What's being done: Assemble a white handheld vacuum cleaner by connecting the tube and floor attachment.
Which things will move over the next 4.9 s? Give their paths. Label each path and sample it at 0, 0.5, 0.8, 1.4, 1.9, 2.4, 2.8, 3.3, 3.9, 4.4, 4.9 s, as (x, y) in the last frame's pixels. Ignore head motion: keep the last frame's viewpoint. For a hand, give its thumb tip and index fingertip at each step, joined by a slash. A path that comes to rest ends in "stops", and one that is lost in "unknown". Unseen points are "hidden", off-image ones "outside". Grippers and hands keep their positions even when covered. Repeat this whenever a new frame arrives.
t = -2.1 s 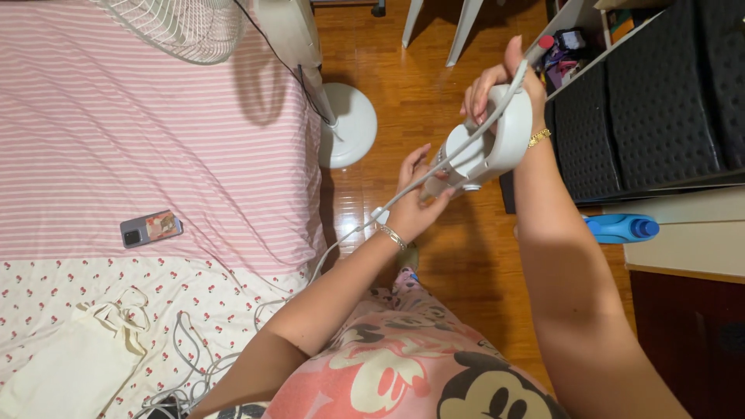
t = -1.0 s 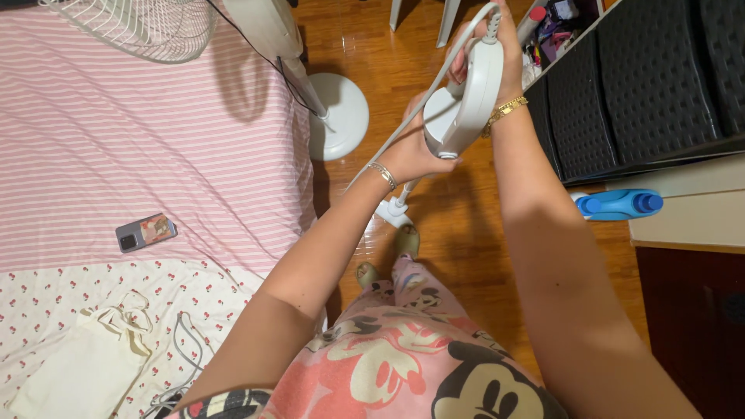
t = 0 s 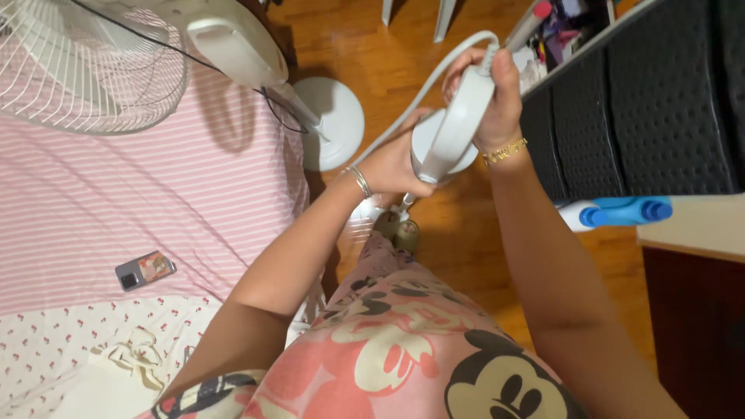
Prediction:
white corded stick vacuum cleaner: (445, 145) (466, 153) (463, 148) (454, 151) (457, 146) (467, 135) (475, 139) (486, 122) (487, 99) (493, 105) (489, 112)
left hand: (439, 189)/(450, 120) (451, 204)/(466, 116) (455, 202)/(466, 119) (461, 203)/(454, 109) (440, 201)/(454, 106) (453, 177)/(476, 102) (452, 173)/(482, 107) (479, 161)/(489, 93) (491, 135)/(469, 69) (494, 163)/(477, 73) (477, 162)/(467, 88)
right hand: (512, 54)/(456, 85) (537, 62)/(482, 123) (532, 47)/(477, 116) (517, 51)/(457, 90) (535, 52)/(471, 94) (558, 55)/(492, 87) (569, 67)/(510, 89) (565, 38)/(532, 53) (553, 6)/(502, 47) outside/(515, 45) (576, 17)/(523, 41)

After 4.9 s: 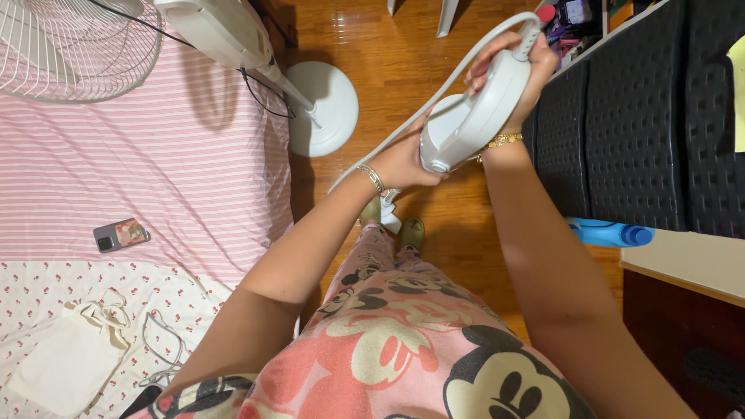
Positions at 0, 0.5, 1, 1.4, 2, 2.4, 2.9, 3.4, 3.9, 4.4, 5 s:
white corded stick vacuum cleaner: (458, 129) (455, 131) (424, 129) (415, 168) (431, 265) (431, 338) (427, 350) (438, 363) (458, 401) (427, 363) (449, 355)
left hand: (445, 179)/(439, 101) (436, 180)/(438, 104) (422, 191)/(389, 122) (342, 41)/(371, 74) (421, 295)/(426, 229) (430, 352)/(437, 298) (445, 373)/(434, 321) (432, 371)/(408, 326) (422, 353)/(413, 326) (420, 354)/(412, 336) (447, 348)/(447, 342)
right hand: (547, 37)/(493, 58) (554, 42)/(504, 51) (517, 26)/(474, 43) (520, 88)/(490, 90) (535, 261)/(513, 262) (443, 376)/(463, 345) (456, 384)/(438, 356) (480, 390)/(453, 362) outside/(496, 390) (467, 369)/(449, 351) (503, 349)/(462, 340)

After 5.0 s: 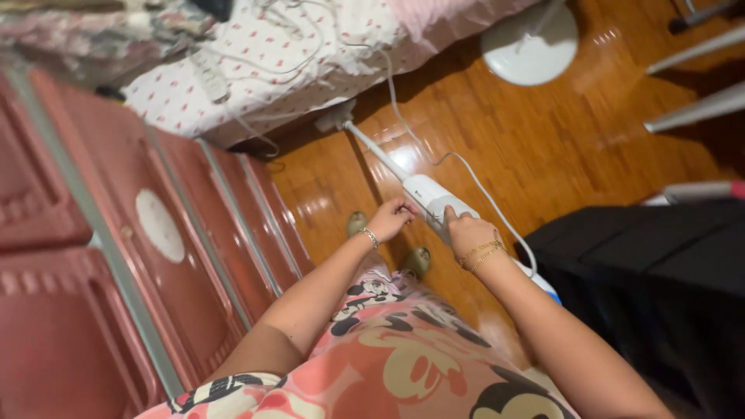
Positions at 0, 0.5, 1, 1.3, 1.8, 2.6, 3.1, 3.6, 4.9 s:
white corded stick vacuum cleaner: (433, 201) (408, 228) (388, 226) (372, 227) (364, 247) (397, 255) (413, 257) (424, 264) (387, 353)
left hand: (411, 214)/(415, 212) (384, 232)/(390, 228) (376, 240)/(380, 234) (369, 237)/(375, 234) (358, 240)/(362, 237) (361, 255)/(366, 251) (358, 269)/(362, 267) (393, 277)/(398, 272) (413, 377)/(373, 289)
right hand: (462, 240)/(451, 207) (439, 281)/(428, 237) (419, 248)/(414, 218) (391, 257)/(393, 222) (383, 279)/(377, 234) (418, 274)/(413, 237) (441, 272)/(430, 233) (428, 305)/(433, 269) (355, 367)/(347, 310)

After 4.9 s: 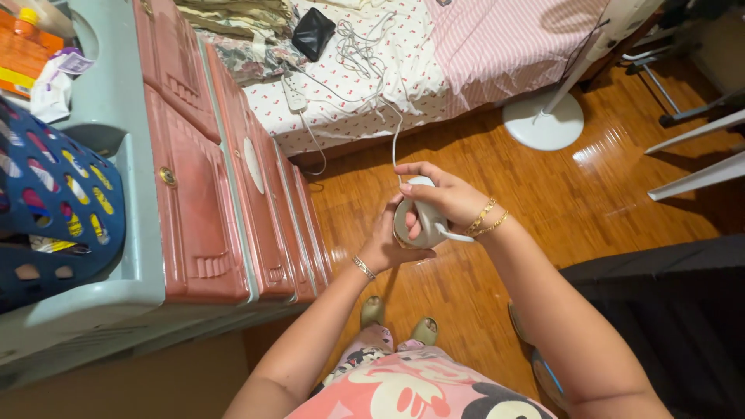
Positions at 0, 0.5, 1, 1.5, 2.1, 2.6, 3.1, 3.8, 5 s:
white corded stick vacuum cleaner: (419, 219) (425, 212) (446, 251) (465, 227) (422, 243) (445, 252) (465, 225) (450, 199) (440, 232)
left hand: (431, 258)/(407, 189) (438, 251)/(411, 183) (443, 291)/(444, 222) (474, 259)/(465, 191) (421, 285)/(421, 211) (436, 292)/(444, 219) (458, 267)/(454, 190) (385, 135)/(419, 151) (418, 229)/(436, 240)
right hand: (408, 187)/(399, 172) (525, 97)/(512, 97) (432, 186)/(434, 185) (362, 173)/(341, 142) (415, 184)/(413, 177) (466, 183)/(442, 194) (482, 232)/(472, 211) (435, 195)/(470, 152) (431, 236)/(439, 240)

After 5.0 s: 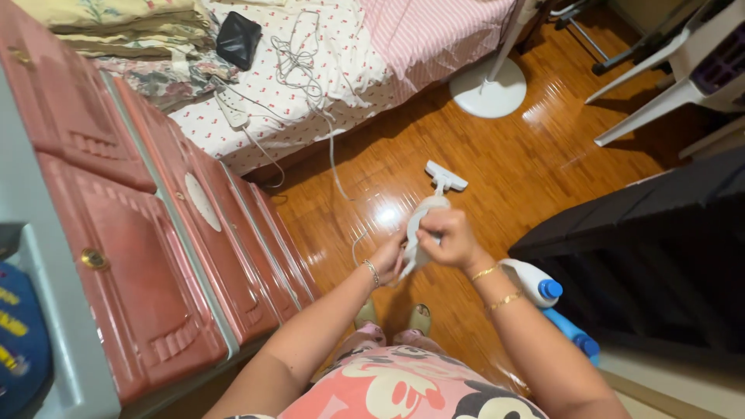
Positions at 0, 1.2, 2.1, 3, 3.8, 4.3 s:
white corded stick vacuum cleaner: (426, 223) (440, 261) (454, 173) (476, 111) (476, 160) (471, 170)
left hand: (403, 224)/(424, 230) (421, 261)/(447, 270) (394, 200)/(405, 199) (417, 147)/(429, 148) (410, 149)/(419, 151) (402, 152)/(412, 155)
right hand: (418, 232)/(427, 235) (434, 287)/(453, 267) (458, 200)/(465, 181) (475, 130)/(480, 111) (471, 179)/(485, 159) (473, 181)/(492, 173)

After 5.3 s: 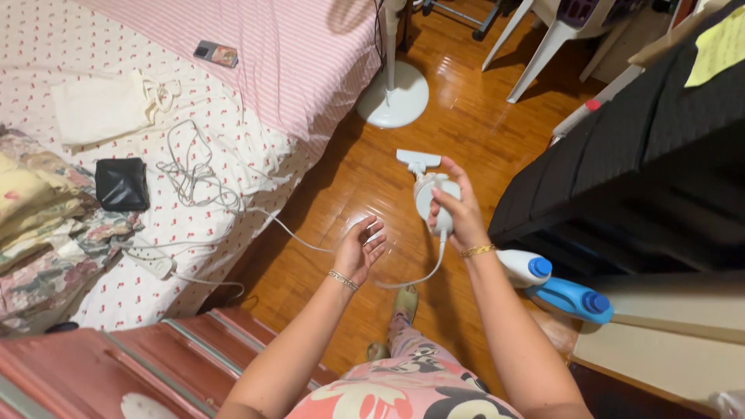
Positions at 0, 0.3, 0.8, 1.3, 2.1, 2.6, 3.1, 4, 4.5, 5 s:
white corded stick vacuum cleaner: (434, 198) (422, 159) (390, 125) (395, 131) (450, 62) (455, 32) outside (431, 0) outside outside
left hand: (365, 221)/(375, 218) (358, 186)/(369, 183) (349, 132)/(362, 134) (352, 110)/(366, 115) (390, 53)/(401, 61) (420, 29)/(430, 39) (411, 3)/(420, 12) outside outside outside
right hand: (433, 190)/(443, 160) (417, 153)/(426, 146) (388, 120)/(398, 118) (397, 136)/(405, 135) (441, 60)/(449, 60) (432, 48)/(440, 36) (420, 1)/outside (415, 20)/(416, 21) (423, 8)/(424, 10) outside

